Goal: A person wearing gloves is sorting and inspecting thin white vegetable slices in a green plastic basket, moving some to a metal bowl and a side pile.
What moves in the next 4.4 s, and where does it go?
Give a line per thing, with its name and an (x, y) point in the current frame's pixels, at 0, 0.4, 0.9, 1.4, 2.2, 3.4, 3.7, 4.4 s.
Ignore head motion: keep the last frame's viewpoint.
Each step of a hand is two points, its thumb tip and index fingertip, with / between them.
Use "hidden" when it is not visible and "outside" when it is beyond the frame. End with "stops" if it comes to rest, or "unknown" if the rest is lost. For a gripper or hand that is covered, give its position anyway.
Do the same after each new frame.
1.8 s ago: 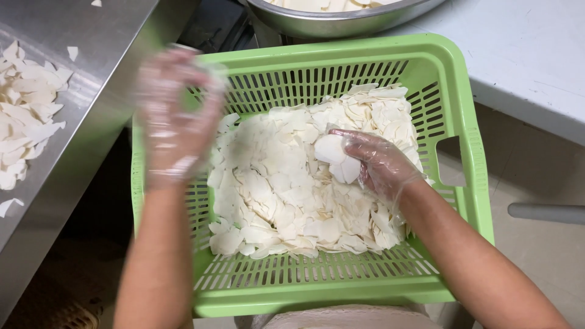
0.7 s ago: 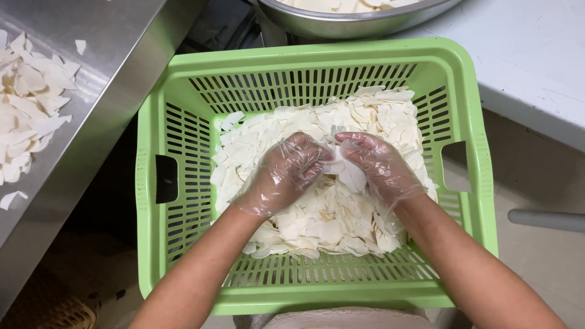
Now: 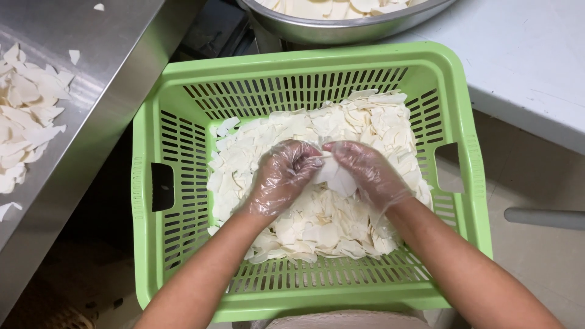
handful of white vegetable slices: (335, 173) (333, 159) outside hidden hidden hidden hidden hidden
small stack of white vegetable slices: hidden hidden hidden hidden hidden (317, 156) (319, 158) (302, 153)
left hand: (318, 161)/(318, 159) (304, 148)/(300, 135) (272, 135)/(274, 124) (268, 124)/(270, 124) (313, 148)/(307, 140) (317, 154)/(310, 133) (310, 150)/(310, 143) (289, 137)/(304, 136)
right hand: (332, 154)/(327, 147) (334, 155)/(335, 136) outside unknown

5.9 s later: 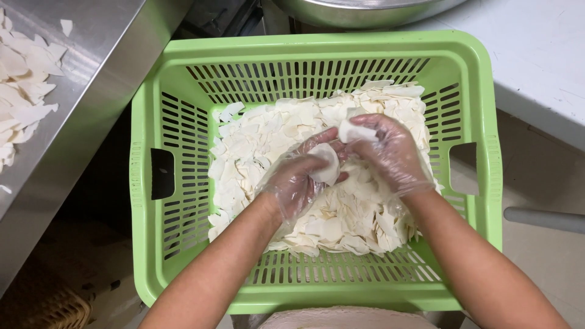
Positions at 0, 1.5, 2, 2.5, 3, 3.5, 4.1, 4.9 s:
small stack of white vegetable slices: (324, 163) (322, 146) (324, 145) (325, 148) (322, 145) (332, 151) (323, 141) (333, 148)
left hand: (333, 159)/(337, 145) (341, 154)/(317, 124) (301, 153)/(299, 141) (330, 163)/(325, 125) (329, 163)/(323, 130) (329, 166)/(336, 160) (317, 140)/(311, 122) (323, 149)/(328, 127)
right hand: (347, 144)/(352, 120) (334, 157)/(333, 148) (343, 151)/(338, 140) (338, 151)/(337, 139) (339, 146)/(338, 140) (341, 150)/(342, 148) (348, 135)/(350, 131) (347, 137)/(349, 132)

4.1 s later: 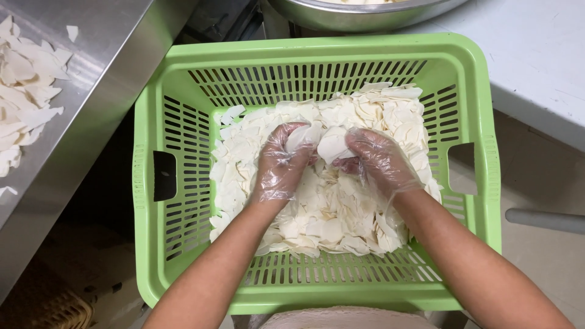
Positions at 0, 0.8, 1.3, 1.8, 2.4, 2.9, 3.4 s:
small stack of white vegetable slices: (320, 143) (330, 150) (328, 152) (329, 145) (322, 149) (326, 154) (325, 147)
left hand: (313, 142)/(307, 125) (320, 151)/(325, 129) (343, 162)/(335, 137) (317, 164)/(305, 145) (311, 138)/(319, 136) (304, 149)/(308, 148) (308, 145)/(300, 149)
right hand: (344, 136)/(346, 132) (343, 139)/(345, 134) (346, 140)/(346, 139) (354, 134)/(344, 139) (344, 147)/(347, 128) (337, 146)/(339, 134) (324, 167)/(330, 153)

